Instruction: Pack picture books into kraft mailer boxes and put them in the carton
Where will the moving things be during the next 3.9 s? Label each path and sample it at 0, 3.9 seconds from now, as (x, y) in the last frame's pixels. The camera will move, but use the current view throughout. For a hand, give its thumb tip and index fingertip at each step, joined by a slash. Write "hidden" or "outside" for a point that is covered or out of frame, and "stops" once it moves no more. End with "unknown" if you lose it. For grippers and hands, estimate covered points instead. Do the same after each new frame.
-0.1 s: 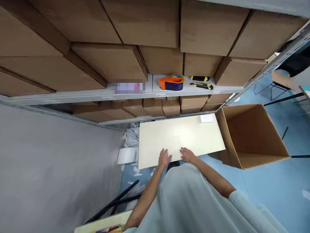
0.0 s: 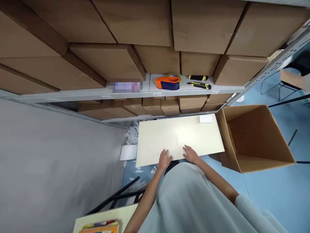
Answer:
right hand: (184, 155)/(183, 148) (160, 185)/(146, 184)

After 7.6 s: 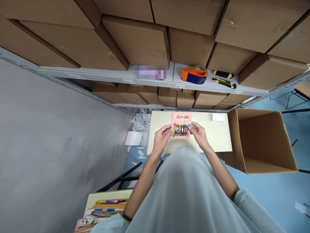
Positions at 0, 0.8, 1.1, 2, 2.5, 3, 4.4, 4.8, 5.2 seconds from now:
pink picture book: (181, 125) (182, 126) (181, 123) (187, 132) (183, 125) (185, 133) (180, 125) (175, 128) (167, 127)
left hand: (174, 128)/(174, 126) (176, 128)/(174, 128) (178, 127)/(176, 126) (180, 135)/(180, 131) (184, 135)/(183, 130) (179, 134)/(178, 131) (174, 127)/(176, 125) (174, 128)/(180, 126) (161, 131)/(160, 125)
right hand: (188, 126)/(187, 123) (190, 127)/(190, 123) (189, 126)/(190, 124) (193, 132)/(187, 131) (186, 135)/(185, 128) (193, 134)/(188, 135) (184, 135)/(184, 130) (174, 141)/(173, 135) (172, 132)/(175, 131)

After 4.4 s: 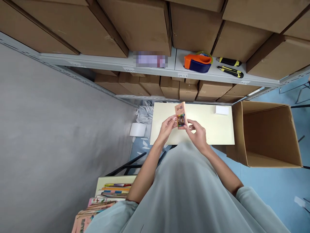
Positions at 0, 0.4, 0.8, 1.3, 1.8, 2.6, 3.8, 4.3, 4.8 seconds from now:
pink picture book: (181, 115) (176, 119) (169, 118) (160, 112) (162, 110) stops
translucent white foam wrap sheet: (156, 128) (156, 128) (156, 128) (156, 128) (159, 127) (167, 130) (198, 129) (179, 130) (176, 130)
left hand: (176, 117)/(178, 116) (175, 118)/(182, 117) (162, 122)/(162, 116) (157, 115)/(156, 113) (151, 124)/(151, 121) (150, 134)/(151, 134) (176, 132)/(176, 131) unknown
right hand: (185, 126)/(185, 121) (175, 131)/(174, 125) (174, 123)/(176, 122) (163, 117)/(165, 114) (177, 120)/(179, 119) (186, 132)/(188, 132) (216, 130)/(215, 129) (186, 132)/(188, 131) (186, 132)/(186, 132)

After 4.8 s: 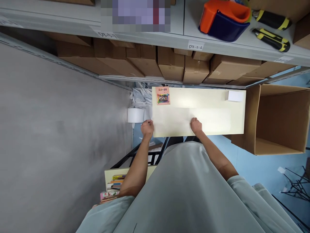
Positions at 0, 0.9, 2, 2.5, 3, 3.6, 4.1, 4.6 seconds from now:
pink picture book: (163, 96) (163, 96) (162, 95) (169, 98) (214, 118) (225, 117) (225, 117) (229, 117)
translucent white foam wrap sheet: (182, 120) (190, 117) (190, 118) (190, 118) (190, 118) (190, 118) (190, 118) (200, 119)
left hand: (151, 122)/(153, 122) (160, 121)/(160, 122) (160, 103)/(156, 100) (167, 102)/(167, 104) (207, 122)/(208, 121) (220, 121)/(221, 120) (220, 123)/(220, 119) (224, 124)/(223, 118)
right hand: (193, 122)/(192, 121) (227, 122)/(226, 122) (168, 105)/(165, 100) (172, 101)/(174, 98) (220, 121)/(218, 120) (230, 121)/(229, 120) (233, 119)/(232, 120) (235, 118)/(234, 120)

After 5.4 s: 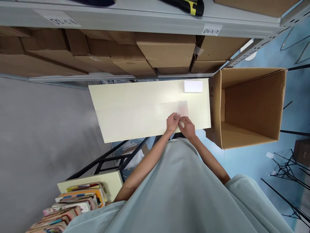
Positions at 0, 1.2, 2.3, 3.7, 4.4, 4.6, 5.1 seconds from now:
pink picture book: (183, 110) (172, 112) (161, 114) (160, 118) stops
translucent white foam wrap sheet: (174, 111) (168, 112) (158, 114) (157, 117) (154, 118) stops
black and yellow utility knife: (184, 5) (184, 5) (184, 5) (184, 5) (184, 5) outside (176, 56)
left hand: (180, 115)/(180, 116) (169, 119)/(171, 116) (161, 118)/(163, 117) unknown
right hand: (180, 122)/(179, 121) (170, 119)/(173, 118) (164, 119)/(165, 118) (166, 118)/(167, 118) (174, 17)/(174, 5) (173, 1)/outside (178, 68)/(179, 50)

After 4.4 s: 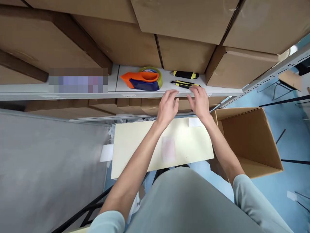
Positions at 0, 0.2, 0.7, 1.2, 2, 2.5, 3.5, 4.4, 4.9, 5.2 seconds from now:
translucent white foam wrap sheet: (168, 148) (168, 148) (168, 148) (163, 150) (162, 152) (165, 147) (168, 148) stops
black and yellow utility knife: (186, 84) (185, 84) (187, 108) (166, 145) (164, 145) (164, 153) (175, 157) (179, 85) (187, 82) (187, 82)
left hand: (178, 100)/(180, 93) (182, 91)/(183, 85) (158, 125)/(160, 120) (157, 143)/(159, 141) (158, 140)/(158, 140) (158, 140)/(158, 140) (156, 138)/(159, 136) (169, 114)/(171, 110) (162, 155)/(164, 152) (167, 155)/(168, 151)
right hand: (188, 95)/(187, 90) (186, 88)/(186, 82) (188, 114)/(189, 106) (165, 149)/(167, 144) (163, 149)/(165, 144) (163, 158)/(165, 152) (175, 163)/(175, 155) (183, 87)/(182, 84) (175, 152)/(176, 149) (175, 150)/(176, 150)

